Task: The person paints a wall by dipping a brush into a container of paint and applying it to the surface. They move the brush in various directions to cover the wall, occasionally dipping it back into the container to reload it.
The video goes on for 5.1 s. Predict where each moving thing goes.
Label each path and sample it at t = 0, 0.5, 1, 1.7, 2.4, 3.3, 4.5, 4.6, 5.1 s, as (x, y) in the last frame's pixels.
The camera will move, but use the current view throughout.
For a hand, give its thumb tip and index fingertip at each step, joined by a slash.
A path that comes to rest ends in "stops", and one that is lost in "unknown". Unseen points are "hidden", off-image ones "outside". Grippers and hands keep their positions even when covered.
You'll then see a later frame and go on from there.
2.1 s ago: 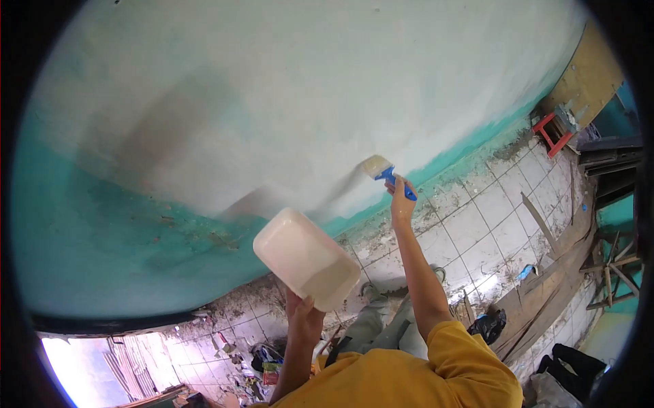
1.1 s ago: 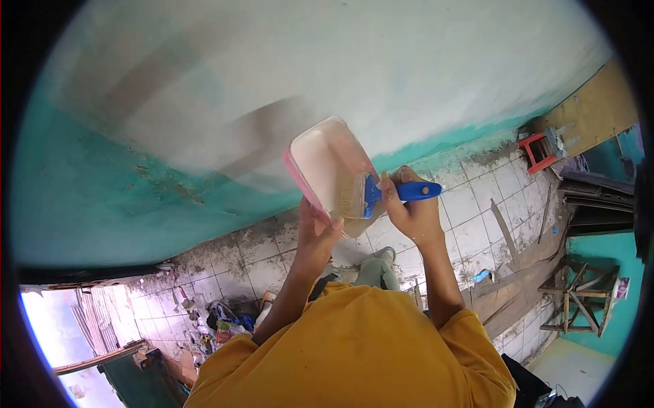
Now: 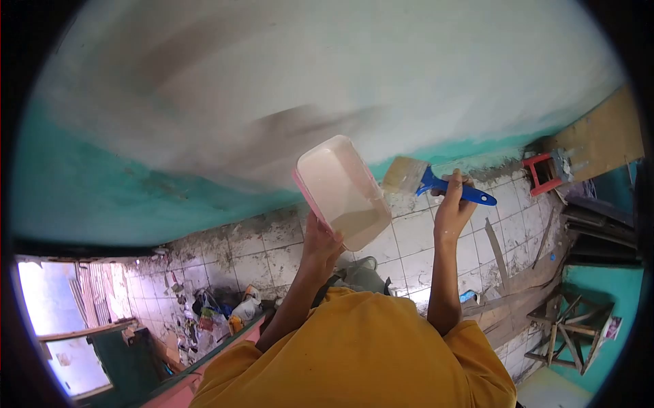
paintbrush with blue handle: (431, 183) (313, 168) (288, 174) (290, 168) (277, 167) (229, 136) (243, 160) (227, 148) (268, 179)
pink rectangular paint container: (341, 193) (239, 211) (184, 220) (184, 225) (184, 229) stops
left hand: (342, 232)/(325, 199) (237, 243)/(236, 220) (176, 246)/(184, 225) (176, 252)/(183, 230) (175, 254)/(185, 234) stops
right hand: (458, 172)/(448, 181) (328, 176)/(323, 169) (292, 179)/(294, 175) (296, 171)/(298, 167) (281, 171)/(283, 169) (236, 152)/(241, 139) (248, 166)/(250, 160) (234, 160)/(237, 149) (271, 182)/(274, 179)

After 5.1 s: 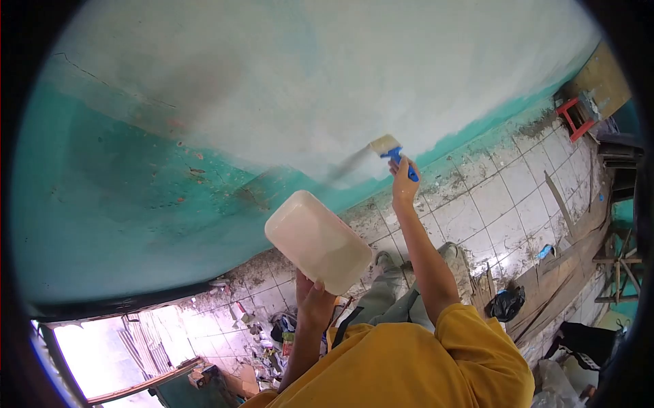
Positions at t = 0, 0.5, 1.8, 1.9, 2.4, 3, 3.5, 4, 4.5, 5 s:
paintbrush with blue handle: (394, 155) (395, 143) (444, 226) (460, 218) (564, 179) (579, 161) (575, 111) (561, 14) hidden (546, 46)
pink rectangular paint container: (318, 242) (315, 244) (393, 207) (405, 203) (496, 178) (527, 170) (506, 144) (500, 116) (531, 101) (533, 110)
left hand: (319, 279)/(314, 250) (319, 282)/(312, 252) (401, 255)/(380, 212) (411, 251)/(388, 208) (504, 226)/(481, 189) (538, 209)/(510, 180) (517, 182)/(489, 154) (515, 153)/(484, 127) (550, 130)/(521, 112) (551, 139)/(523, 122)
right hand: (404, 157)/(399, 155) (409, 150)/(402, 145) (452, 211)/(450, 218) (467, 203)/(472, 212) (583, 164)/(573, 174) (591, 158)/(586, 161) (591, 121)/(580, 116) (573, 23)/(564, 18) unknown

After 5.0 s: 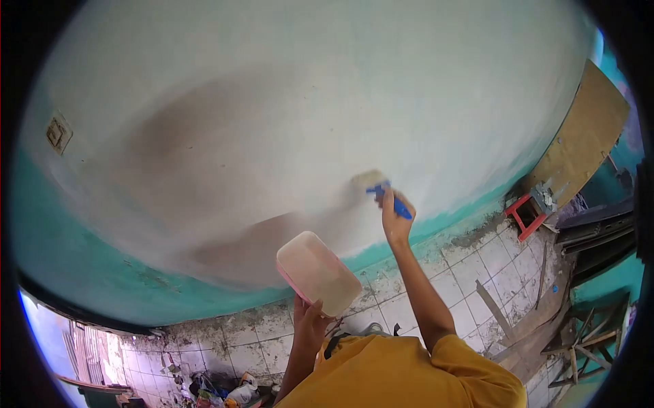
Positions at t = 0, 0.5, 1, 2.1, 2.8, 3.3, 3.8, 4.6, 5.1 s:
paintbrush with blue handle: (381, 191) (359, 183) (363, 116) (359, 231) (323, 309) (339, 313) (383, 305) (419, 262) (355, 265)
pink rectangular paint container: (318, 273) (287, 282) (274, 282) (272, 289) (287, 281) (295, 290) (319, 292) (379, 297) (327, 325)
left hand: (321, 302)/(309, 282) (289, 311)/(281, 291) (272, 310)/(267, 289) (268, 315)/(266, 296) (289, 312)/(283, 287) (299, 321)/(288, 294) (316, 322)/(306, 296) (389, 321)/(366, 306) (332, 345)/(319, 331)
right hand: (389, 191)/(383, 192) (368, 186)/(363, 183) (379, 118)/(371, 114) (366, 228)/(362, 228) (326, 305)/(327, 307) (347, 303)/(344, 308) (399, 294)/(390, 301) (422, 274)/(423, 266) (364, 271)/(357, 268)

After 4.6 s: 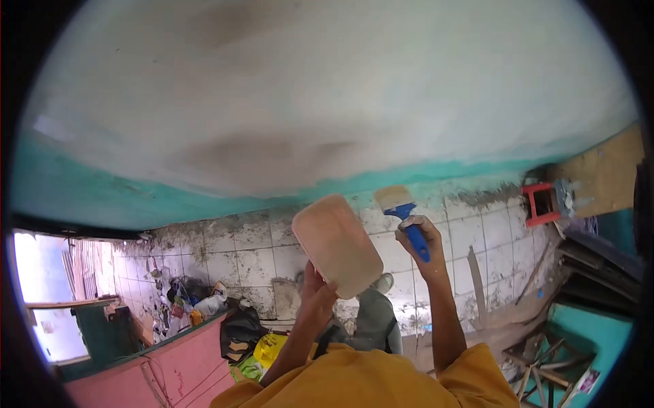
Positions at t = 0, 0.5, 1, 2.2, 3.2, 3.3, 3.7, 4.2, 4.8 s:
paintbrush with blue handle: (404, 215) (327, 193) (332, 184) (305, 159) (311, 183) (313, 189) (296, 167) (315, 184) (317, 191)
pink rectangular paint container: (337, 246) (279, 257) (277, 273) (266, 277) (250, 273) (250, 272) (248, 272) stops
left hand: (338, 283)/(321, 251) (277, 284)/(272, 262) (276, 300)/(269, 278) (263, 304)/(258, 282) (247, 299)/(244, 278) (246, 298)/(243, 277) (244, 297)/(241, 276) (238, 294)/(236, 274) (238, 296)/(238, 275)
right hand: (402, 233)/(407, 224) (336, 204)/(330, 198) (330, 190)/(331, 192) (304, 178)/(308, 169) (311, 193)/(314, 190) (314, 194)/(318, 194) (294, 183)/(295, 176) (315, 190)/(315, 193) (316, 196)/(318, 195)

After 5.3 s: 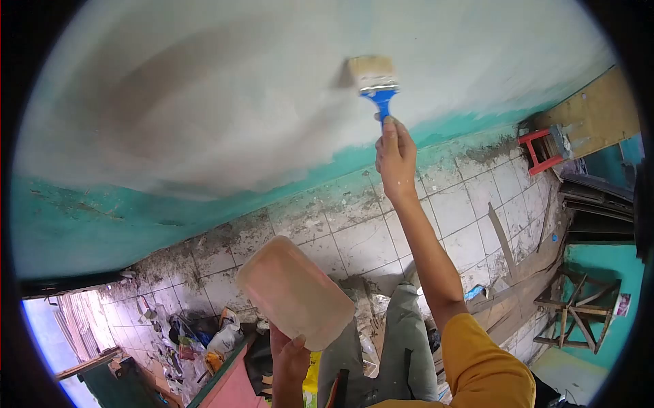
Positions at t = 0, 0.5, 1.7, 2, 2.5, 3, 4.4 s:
paintbrush with blue handle: (381, 100) (367, 154) (364, 121) (366, 144) (390, 109) (396, 152) (621, 205)
pink rectangular paint container: (295, 292) (313, 290) (323, 293) (320, 292) (339, 292) (336, 259) (590, 195)
left hand: (303, 340)/(283, 302) (326, 336)/(301, 301) (338, 338)/(316, 307) (332, 338)/(315, 306) (352, 338)/(332, 305) (353, 311)/(326, 275) (599, 245)/(574, 204)
right hand: (388, 122)/(376, 119) (370, 161)/(368, 165) (369, 141)/(359, 139) (371, 155)/(367, 155) (395, 125)/(384, 130) (404, 162)/(398, 160) (630, 187)/(626, 192)

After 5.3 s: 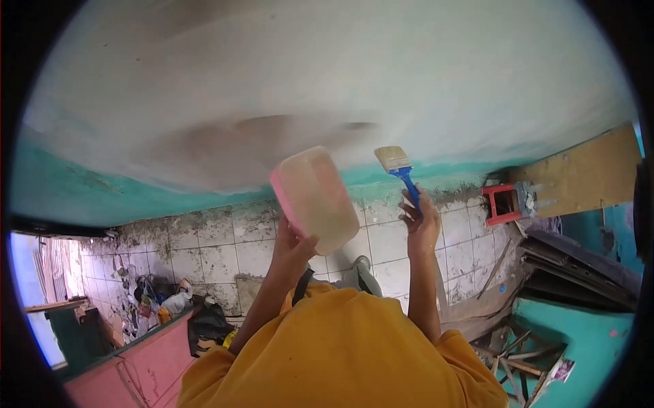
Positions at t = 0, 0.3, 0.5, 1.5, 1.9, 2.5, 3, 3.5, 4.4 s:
paintbrush with blue handle: (404, 175) (395, 174) (379, 174) (344, 159) (347, 147) (335, 163) (328, 173) (328, 156) (314, 165)
pink rectangular paint container: (315, 200) (319, 214) (318, 229) (273, 247) (276, 258) (270, 264) (267, 265) (264, 264) (246, 260)
left hand: (316, 236)/(298, 207) (327, 248)/(306, 227) (330, 262)/(308, 241) (277, 275)/(267, 256) (281, 286)/(269, 266) (278, 293)/(261, 272) (274, 292)/(260, 273) (270, 292)/(257, 274) (248, 287)/(240, 269)
right hand: (425, 197)/(418, 185) (397, 193)/(394, 185) (383, 191)/(377, 186) (350, 167)/(344, 174) (348, 165)/(347, 160) (338, 172)/(335, 175) (329, 182)/(329, 180) (328, 171)/(324, 167) (313, 178)/(312, 174)

